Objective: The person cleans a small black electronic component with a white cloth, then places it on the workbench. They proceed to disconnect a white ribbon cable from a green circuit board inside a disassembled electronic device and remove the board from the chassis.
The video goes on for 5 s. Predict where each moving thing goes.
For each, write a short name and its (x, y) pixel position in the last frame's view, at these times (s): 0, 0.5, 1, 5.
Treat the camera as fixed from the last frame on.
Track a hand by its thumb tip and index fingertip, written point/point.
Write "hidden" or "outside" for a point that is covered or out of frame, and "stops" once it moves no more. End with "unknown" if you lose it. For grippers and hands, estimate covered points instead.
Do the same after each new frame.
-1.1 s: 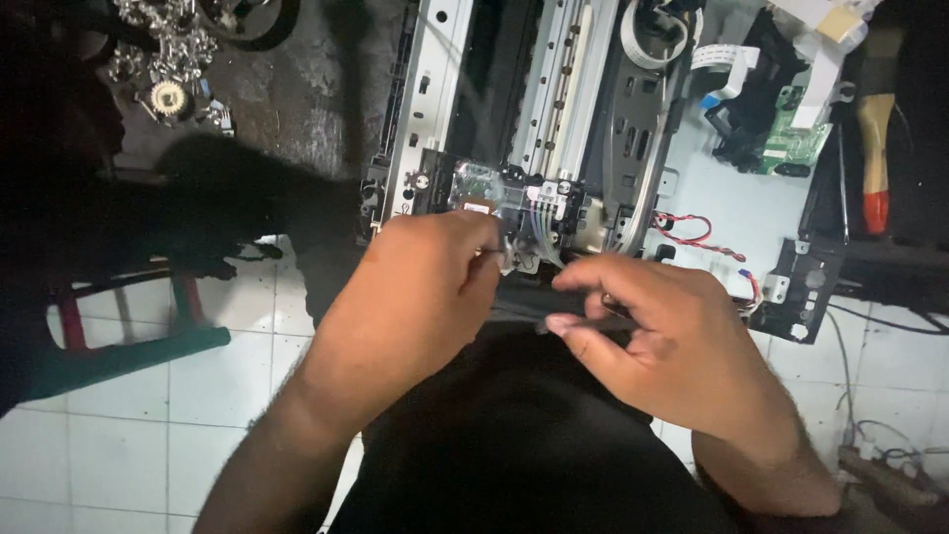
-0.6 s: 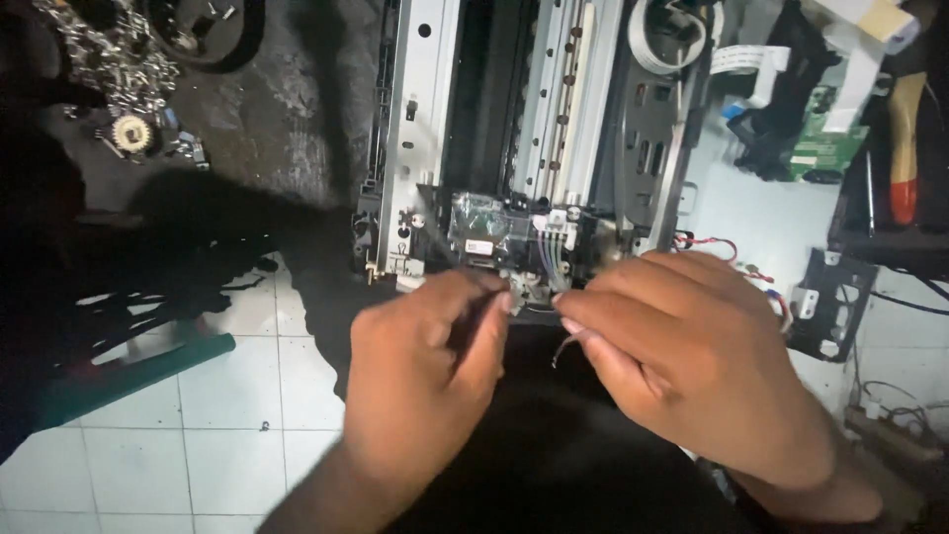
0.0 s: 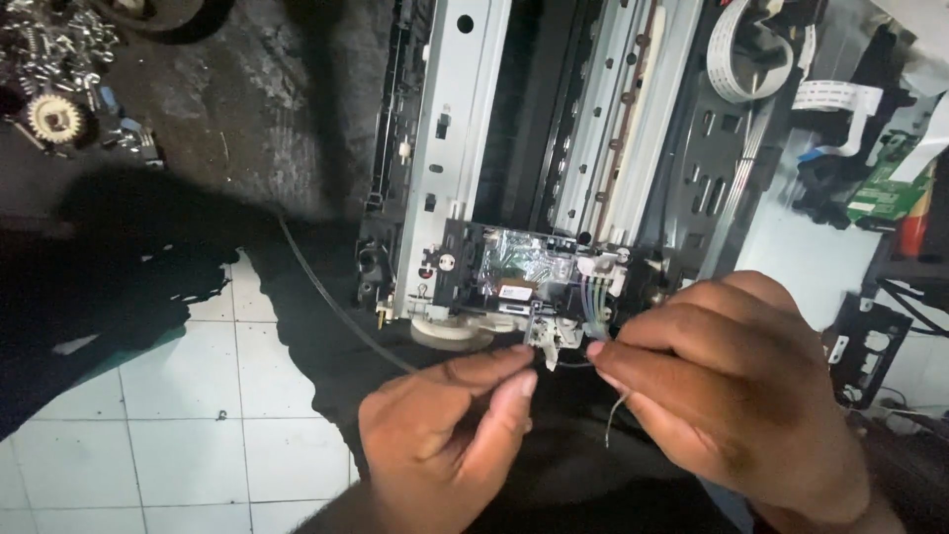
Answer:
thin translucent plastic strip: (467, 375) (452, 377) (496, 478) outside
left hand: (526, 373)/(523, 388) (511, 368)/(512, 353) (529, 507)/(539, 484) unknown
right hand: (595, 369)/(602, 358) (611, 363)/(618, 338) (600, 479)/(593, 442) (923, 394)/(923, 414)

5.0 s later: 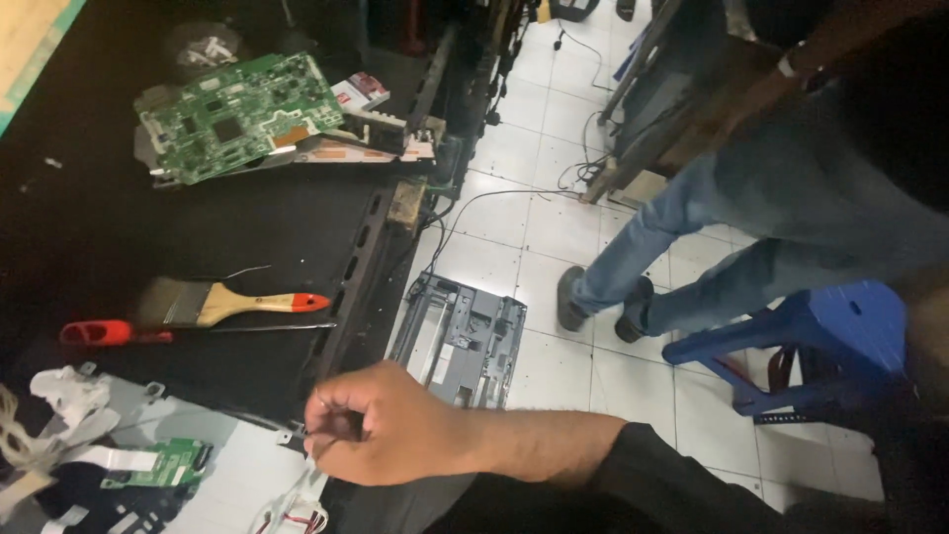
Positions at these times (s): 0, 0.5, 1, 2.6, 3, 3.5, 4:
thin translucent plastic strip: (294, 421) (284, 398) hidden hidden (306, 465) (307, 461) outside
right hand: (311, 447)/(322, 453) (313, 415)/(324, 420) (321, 441)/(332, 441) (297, 481)/(281, 479) (319, 460)/(323, 461) (325, 457)/(333, 447) outside/(283, 532)

